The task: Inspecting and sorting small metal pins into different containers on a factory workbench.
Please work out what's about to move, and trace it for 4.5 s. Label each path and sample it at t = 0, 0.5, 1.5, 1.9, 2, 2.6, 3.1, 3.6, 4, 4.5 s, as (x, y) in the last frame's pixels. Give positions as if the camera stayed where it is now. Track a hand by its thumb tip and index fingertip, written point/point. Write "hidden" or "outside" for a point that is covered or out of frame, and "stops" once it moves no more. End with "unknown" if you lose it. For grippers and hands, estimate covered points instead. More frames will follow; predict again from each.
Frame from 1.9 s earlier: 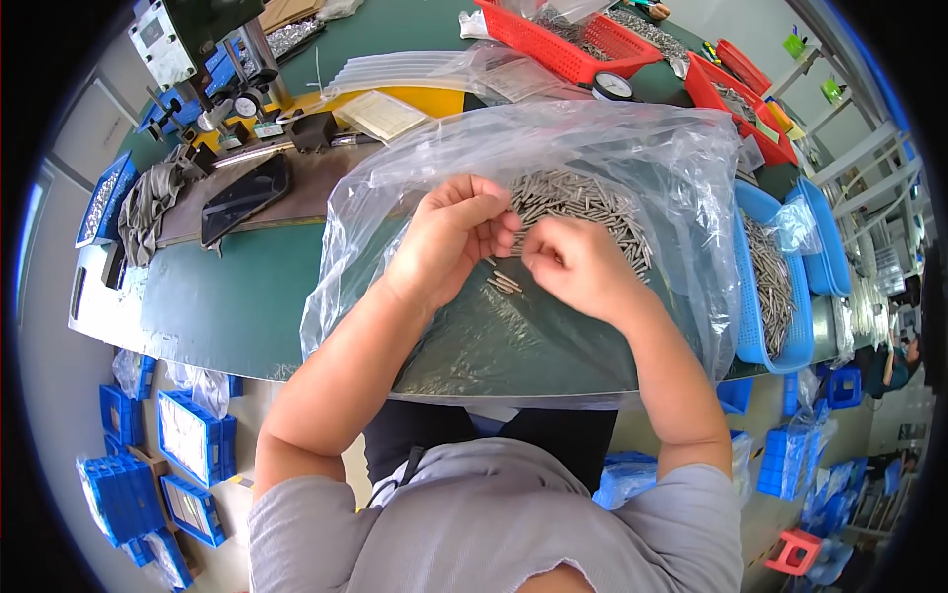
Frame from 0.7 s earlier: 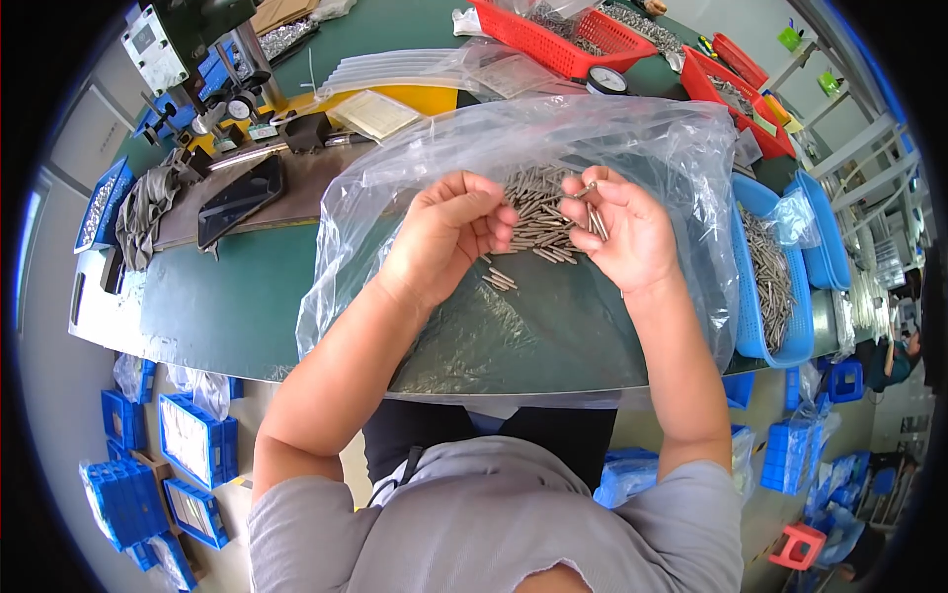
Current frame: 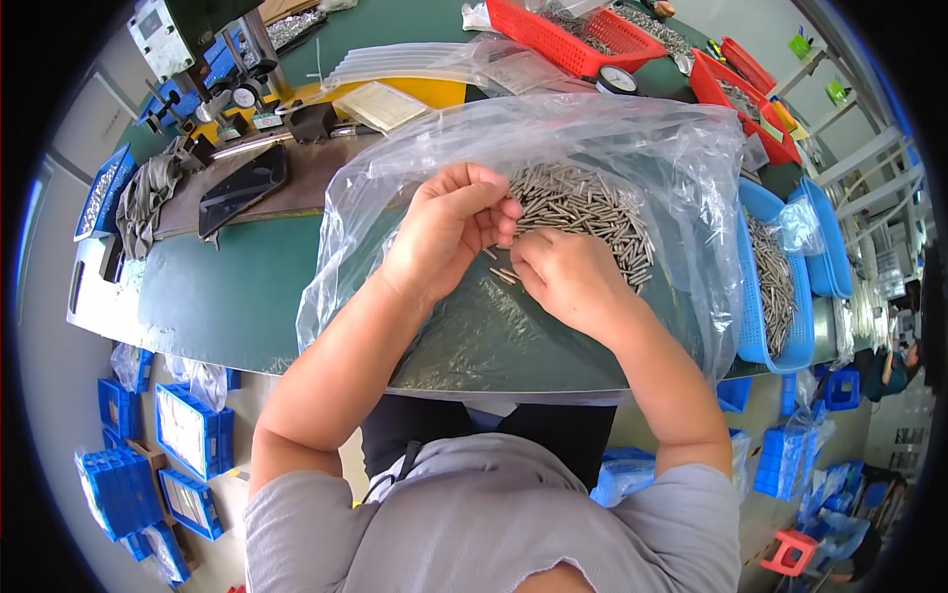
small metal pin: hidden hidden hidden (507, 276) (515, 265) (533, 222) (530, 210) hidden hidden hidden
left hand: (496, 180)/(501, 186) (515, 204)/(519, 211) (494, 182)/(495, 188) (494, 182)/(499, 186) (494, 184)/(498, 188) (519, 212)/(521, 215) (502, 214)/(505, 216) (509, 209)/(511, 212) (496, 189)/(501, 191) (490, 179)/(492, 184)
right hand: (524, 264)/(529, 258) (557, 211)/(557, 210) (516, 261)/(521, 259) (521, 272)/(525, 262) (533, 262)/(535, 258) (545, 227)/(542, 225) (555, 210)/(551, 208) (788, 231)/(785, 227) (759, 209)/(759, 198) (568, 269)/(567, 251)

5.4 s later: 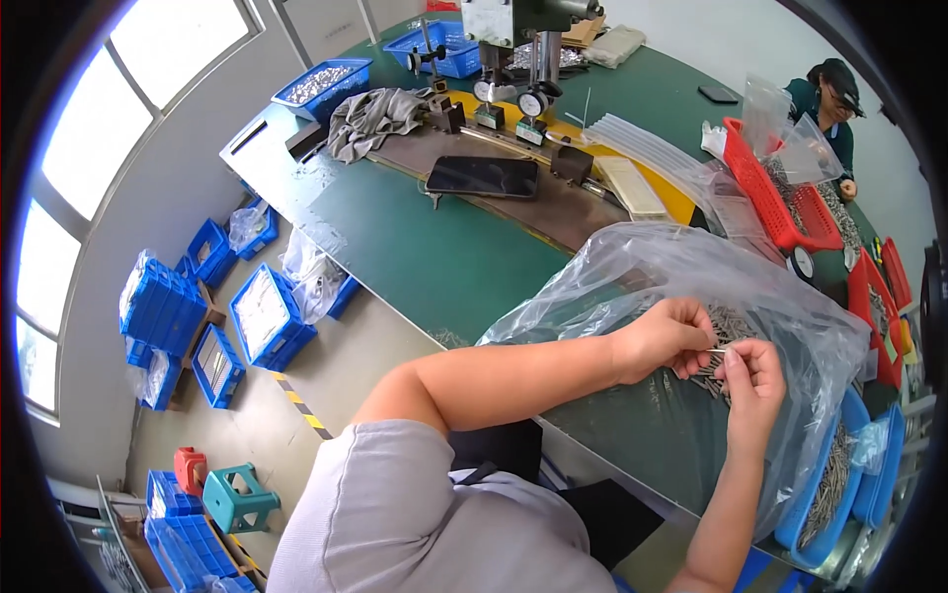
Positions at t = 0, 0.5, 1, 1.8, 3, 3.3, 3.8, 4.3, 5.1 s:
left hand: (711, 338)/(708, 336) (707, 339)/(705, 338) (717, 346)/(711, 345) (699, 297)/(698, 304) (671, 325)/(676, 326) (686, 315)/(686, 319) (683, 298)/(681, 306) (683, 303)/(689, 303) (715, 321)/(713, 323)
right hand: (732, 352)/(734, 350) (732, 350)/(734, 348) (722, 356)/(726, 358) (722, 358)/(719, 357) (685, 338)/(684, 343) (704, 330)/(702, 337) (700, 347)/(699, 345) (678, 374)/(686, 373) (717, 379)/(718, 377)

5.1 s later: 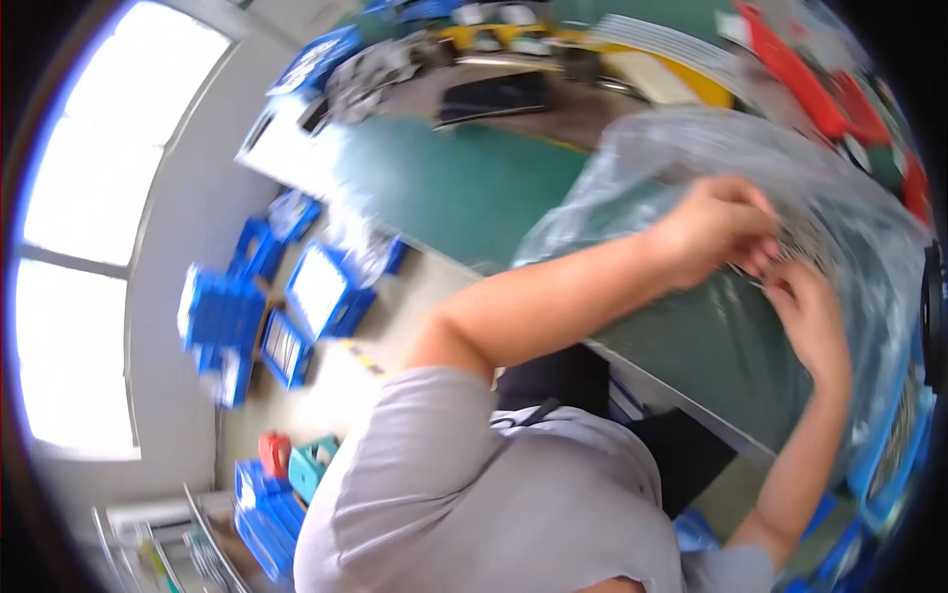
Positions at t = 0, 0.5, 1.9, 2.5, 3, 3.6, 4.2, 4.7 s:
left hand: (764, 214)/(763, 217) (776, 252)/(768, 248) (735, 192)/(736, 195) (737, 185)/(738, 193) (747, 205)/(748, 213) (758, 229)/(758, 235) (758, 233)/(758, 238) (737, 192)/(741, 199)
right hand: (777, 286)/(778, 284) (802, 244)/(798, 248) (829, 232)/(816, 230) (719, 278)/(728, 272) (793, 241)/(785, 238) (782, 245)/(776, 241) (774, 248)/(769, 248) (820, 238)/(811, 232)

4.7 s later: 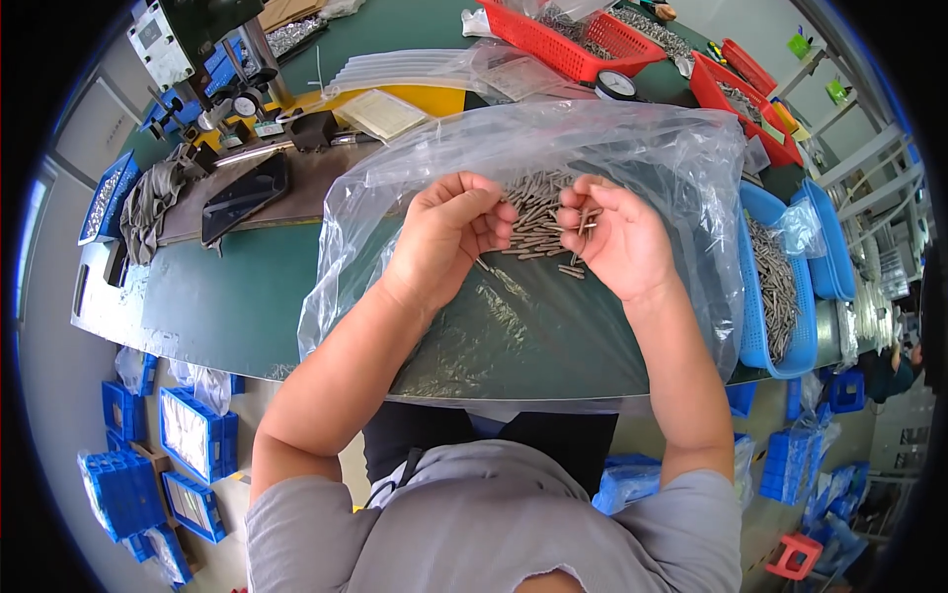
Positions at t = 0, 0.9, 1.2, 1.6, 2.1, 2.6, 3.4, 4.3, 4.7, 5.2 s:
small bunch of metal pins: (587, 221) (589, 245) (590, 254) (587, 242) (584, 230) hidden hidden hidden hidden hidden
left hand: (489, 187)/(496, 192) (514, 206)/(518, 213) (520, 210)/(526, 217) unknown
right hand: (598, 186)/(587, 186) (573, 201)/(566, 201) (563, 206)/(557, 206) (545, 225)/(541, 228) (575, 195)/(567, 200) (540, 253)/(544, 243) (541, 223)/(540, 234) (525, 251)/(528, 237) (529, 265)/(536, 254) (564, 202)/(558, 205)

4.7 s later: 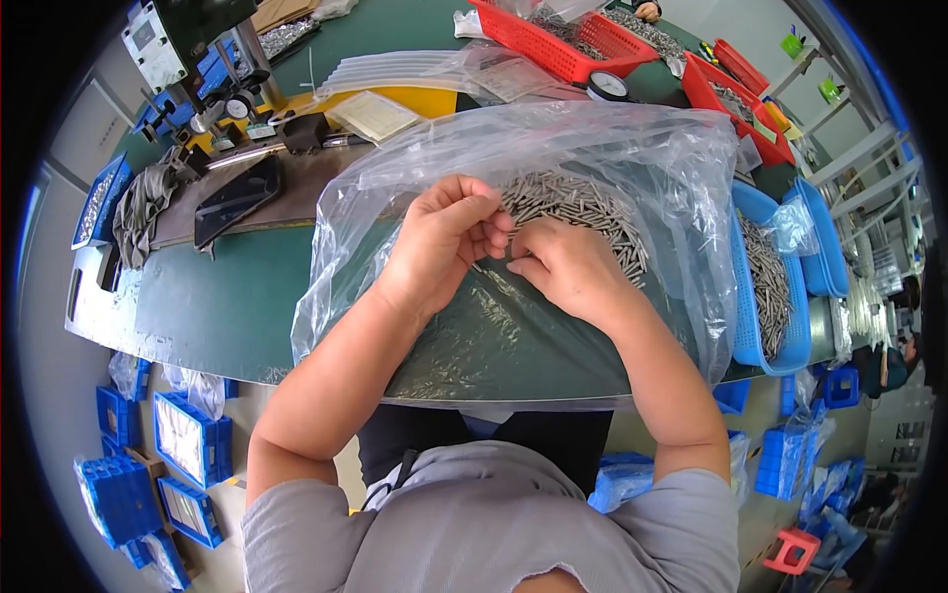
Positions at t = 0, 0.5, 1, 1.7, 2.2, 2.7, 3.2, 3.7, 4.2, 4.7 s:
small metal pin: hidden (539, 218) (531, 226) (587, 198) hidden hidden hidden hidden hidden hidden
left hand: (488, 193)/(492, 198) (513, 217)/(517, 220) (514, 219)/(518, 222) (498, 219)/(501, 219) (485, 195)/(490, 196) (433, 157)/(443, 160) (438, 163)/(446, 164) (437, 160)/(442, 162) (451, 168)/(456, 172) (501, 209)/(503, 213)
right hand: (521, 266)/(528, 255) (556, 203)/(551, 206) (545, 213)/(541, 217) (607, 196)/(615, 195) (774, 245)/(774, 238) (507, 246)/(507, 221) (479, 262)/(480, 224) (471, 253)/(480, 219) (512, 278)/(513, 265) (540, 244)/(532, 235)

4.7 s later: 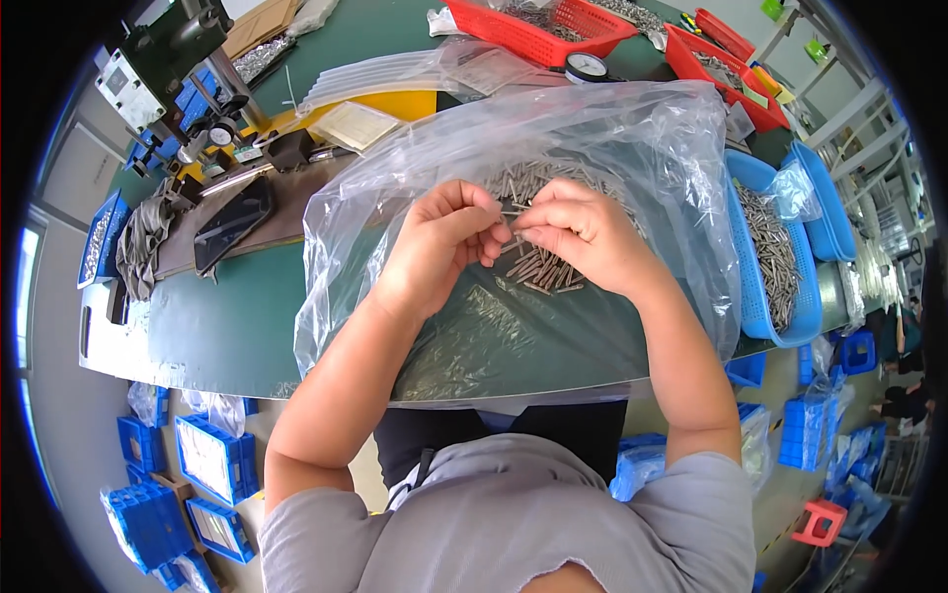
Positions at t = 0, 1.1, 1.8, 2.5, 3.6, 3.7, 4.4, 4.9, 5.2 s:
small metal pin: (514, 230) (516, 210) (568, 188) hidden (564, 198) (556, 200) hidden hidden hidden
small metal pin: hidden hidden hidden (512, 207) (548, 186) hidden hidden hidden hidden
small metal pin: hidden hidden hidden hidden hidden hidden (528, 197) (520, 206) (508, 208)
left hand: (488, 204)/(491, 207) (494, 206)/(501, 213) (466, 186)/(471, 188) (474, 192)/(477, 194) (471, 193)/(475, 195) (458, 184)/(463, 184) (485, 196)/(491, 201) unknown
right hand: (532, 235)/(524, 226) (532, 210)/(526, 209) (581, 164)/(563, 162) (529, 209)/(530, 202) (558, 173)/(550, 171) (558, 174)/(549, 170) (550, 185)/(542, 187) (542, 193)/(534, 193) (521, 211)/(517, 214)

